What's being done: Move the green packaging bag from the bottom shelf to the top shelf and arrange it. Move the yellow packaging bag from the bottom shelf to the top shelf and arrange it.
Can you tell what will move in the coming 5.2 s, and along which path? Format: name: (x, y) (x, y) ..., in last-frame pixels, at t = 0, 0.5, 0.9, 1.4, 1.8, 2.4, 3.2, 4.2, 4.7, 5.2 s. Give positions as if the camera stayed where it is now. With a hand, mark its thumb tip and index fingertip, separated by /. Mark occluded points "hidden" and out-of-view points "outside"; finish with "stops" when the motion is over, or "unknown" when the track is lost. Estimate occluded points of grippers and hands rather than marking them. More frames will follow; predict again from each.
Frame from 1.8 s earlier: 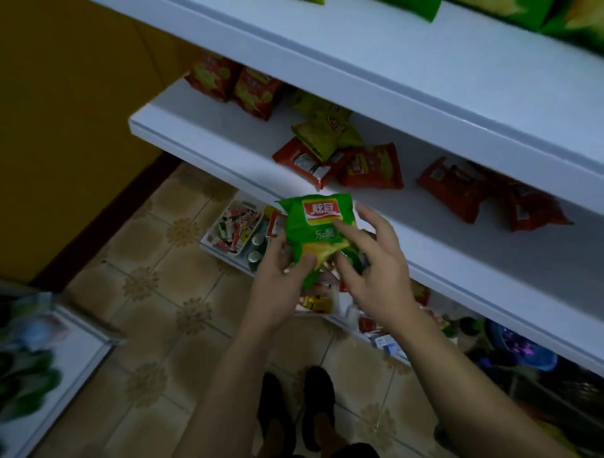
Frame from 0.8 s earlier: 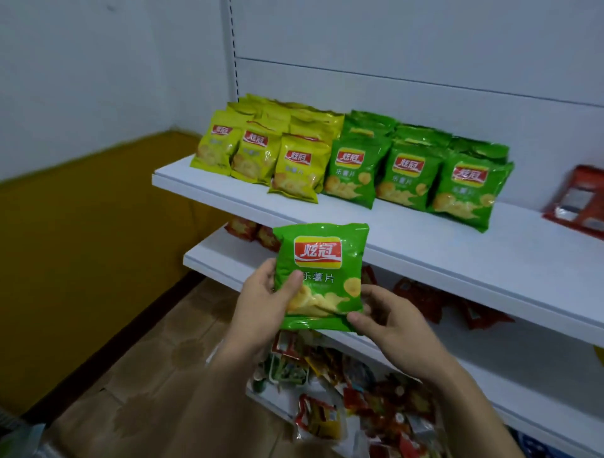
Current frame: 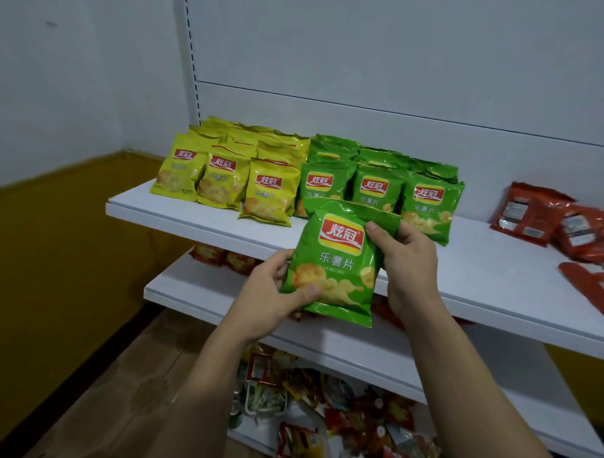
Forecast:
green chip bag: (340, 262) (358, 225) (384, 198) (372, 206) stops
yellow chip bag: (294, 269) (294, 269) (294, 269) (294, 269) (294, 269) (294, 269) (294, 269) (261, 261) (264, 251) (289, 274)
left hand: (322, 288)/(312, 258) (352, 242)/(346, 221) (353, 220)/(340, 190) (348, 231)/(333, 203) (337, 261)/(316, 228) (306, 386)/(280, 349) (320, 354)/(296, 329) (231, 309)/(221, 290) (241, 305)/(231, 290) (254, 307)/(246, 293)
right hand: (367, 225)/(367, 218) (381, 225)/(381, 216) (405, 200)/(411, 189) (395, 201)/(409, 191) (382, 238)/(388, 206) (340, 390)/(340, 348) (337, 352)/(339, 326) (259, 276)/(264, 269) (266, 261)/(275, 258) (289, 288)/(300, 286)

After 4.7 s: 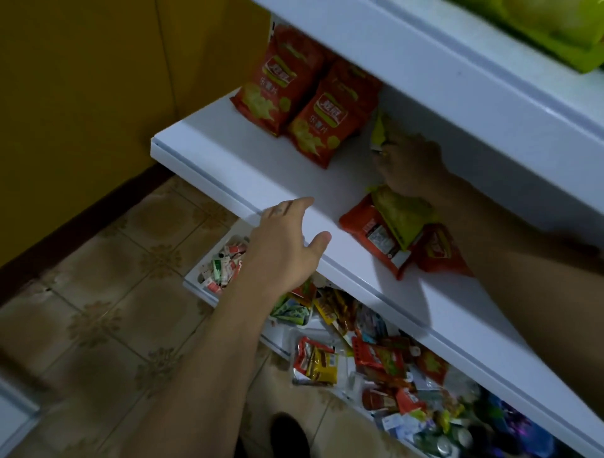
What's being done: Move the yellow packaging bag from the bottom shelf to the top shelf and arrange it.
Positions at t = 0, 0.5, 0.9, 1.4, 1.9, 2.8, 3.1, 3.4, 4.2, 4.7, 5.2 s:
yellow chip bag: (382, 132) (415, 189) (442, 185) (358, 326) hidden outside outside outside outside stops
left hand: (329, 228)/(311, 190) (355, 240)/(338, 205) (364, 235)/(343, 194) (345, 305)/(314, 277) (440, 240)/(325, 13) outside outside outside outside (328, 178)/outside (311, 358)/(262, 272)
right hand: (376, 152)/(383, 150) (402, 213)/(412, 211) (440, 233)/(434, 214) (426, 427)/(390, 368) (525, 239)/(516, 178) outside outside outside outside (427, 294)/(461, 44) (363, 347)/(370, 272)

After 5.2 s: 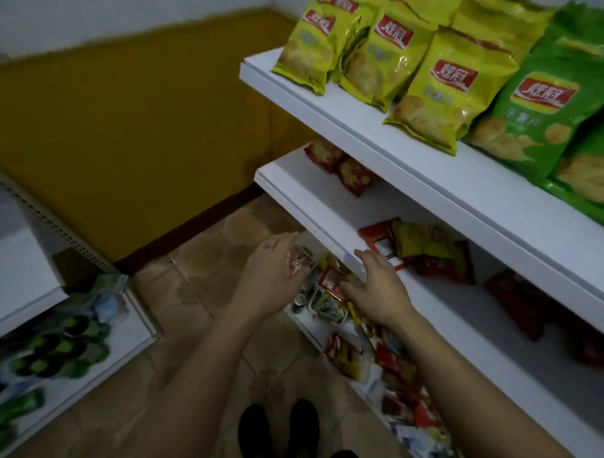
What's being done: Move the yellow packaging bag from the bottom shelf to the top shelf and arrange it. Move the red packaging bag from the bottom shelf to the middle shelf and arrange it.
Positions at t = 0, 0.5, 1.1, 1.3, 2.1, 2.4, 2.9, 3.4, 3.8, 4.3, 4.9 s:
yellow chip bag: (423, 240) (418, 243) (416, 240) (419, 235) (369, 262) (385, 215) (339, 149) (373, 78) (375, 82) (367, 80) (367, 80)
left hand: (308, 263)/(296, 229) (338, 276)/(331, 247) (337, 280)/(332, 257) (346, 272)/(340, 251) (369, 248)/(344, 216) (391, 233)/(368, 203) (330, 153)/(331, 130) (309, 74)/(305, 43) (315, 75)/(307, 37) (309, 87)/(301, 58) (323, 205)/(310, 176)
right hand: (341, 280)/(355, 249) (400, 255)/(410, 266) (419, 252)/(422, 255) (430, 245)/(437, 239) (406, 258)/(402, 232) (418, 197)/(420, 193) (370, 116)/(377, 118) (395, 43)/(423, 27) (392, 42)/(438, 8) (336, 87)/(373, 48) (347, 244)/(365, 209)

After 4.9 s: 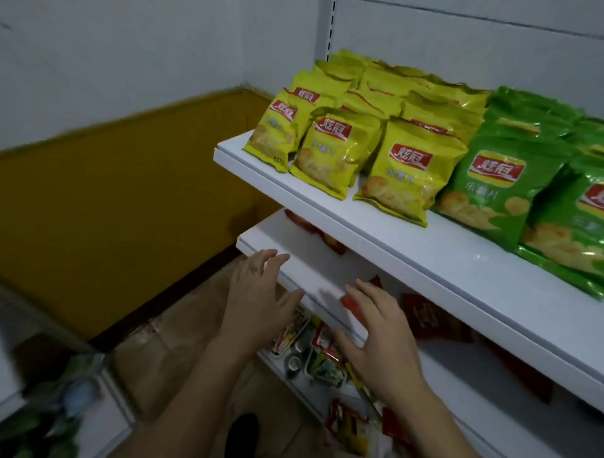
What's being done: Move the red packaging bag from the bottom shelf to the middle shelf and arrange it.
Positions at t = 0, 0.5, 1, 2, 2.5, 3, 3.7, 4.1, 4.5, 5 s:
red chip bag: (361, 300) (361, 300) (356, 321) (285, 294) (386, 247) (394, 227) stops
red chip bag: (434, 319) (434, 319) (434, 319) (434, 319) (434, 319) (434, 319) (433, 316) (425, 331) (378, 322) (323, 329)
left hand: (303, 288)/(287, 256) (336, 355)/(322, 322) (304, 360)/(293, 328) (285, 298)/(281, 283) (309, 287)/(305, 263) (321, 282)/(319, 263) (352, 310)/(352, 288) (373, 340)/(373, 311) (382, 358)/(378, 320) (302, 312)/(305, 307)
right hand: (331, 328)/(345, 287) (364, 360)/(376, 322) (372, 350)/(370, 332) (304, 301)/(307, 309) (395, 258)/(395, 261) (399, 241)/(403, 240) (410, 318)/(425, 303) (399, 346)/(423, 326) (377, 321)/(382, 317) (348, 330)/(352, 315)

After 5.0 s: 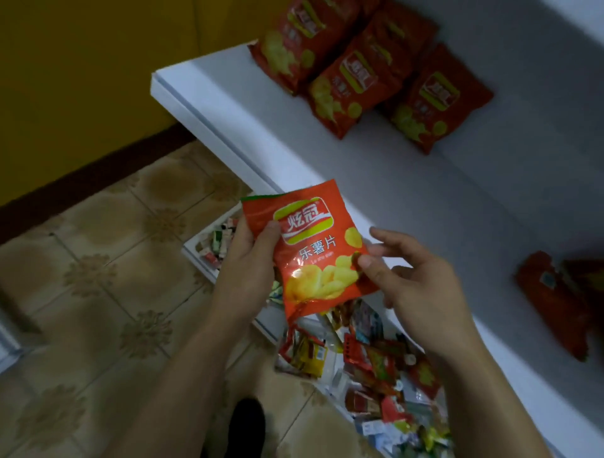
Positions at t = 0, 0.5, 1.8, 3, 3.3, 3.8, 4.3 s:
red chip bag: (310, 248) (406, 189) (429, 111) stops
red chip bag: (554, 302) (554, 302) (554, 302) (508, 360) (475, 384) (393, 307) (391, 218)
left hand: (277, 217)/(283, 207) (342, 159)/(337, 146) (412, 227)/(414, 199) (477, 415)/(527, 359) (437, 367)/(456, 341) (378, 330)/(364, 312) (340, 258)/(333, 221)
right hand: (363, 254)/(368, 230) (428, 209)/(427, 220) (478, 255)/(489, 244) (525, 413)/(515, 406) (549, 417)/(529, 403) (438, 302)/(434, 299) (405, 242)/(410, 236)

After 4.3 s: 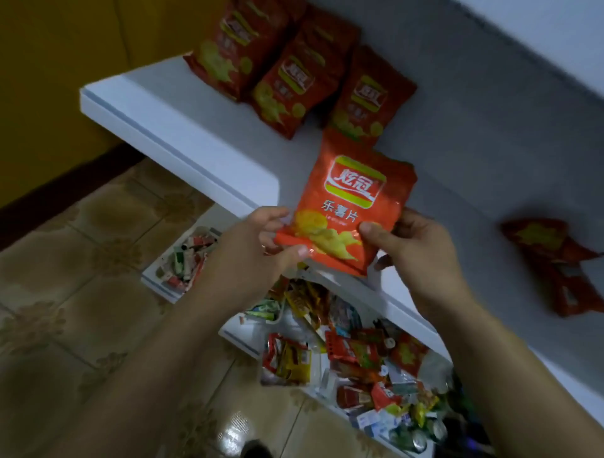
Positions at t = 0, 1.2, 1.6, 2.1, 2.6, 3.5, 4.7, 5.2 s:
red chip bag: (347, 203) (363, 107) stops
red chip bag: (571, 288) (571, 288) (571, 288) (571, 288) (559, 293) (464, 355) (349, 134) (340, 134)
left hand: (306, 247)/(294, 213) (339, 216)/(325, 180) (446, 287)/(419, 250) (529, 361)/(506, 313) (558, 396)/(522, 341) (486, 401)/(442, 351) (267, 232)/(272, 173) (283, 243)/(287, 196)
right hand: (363, 222)/(366, 216) (378, 170)/(399, 161) (495, 288)/(514, 273) (565, 325)/(581, 309) (559, 321)/(574, 295) (509, 334)/(514, 337) (349, 145)/(358, 152) (362, 151)/(382, 158)

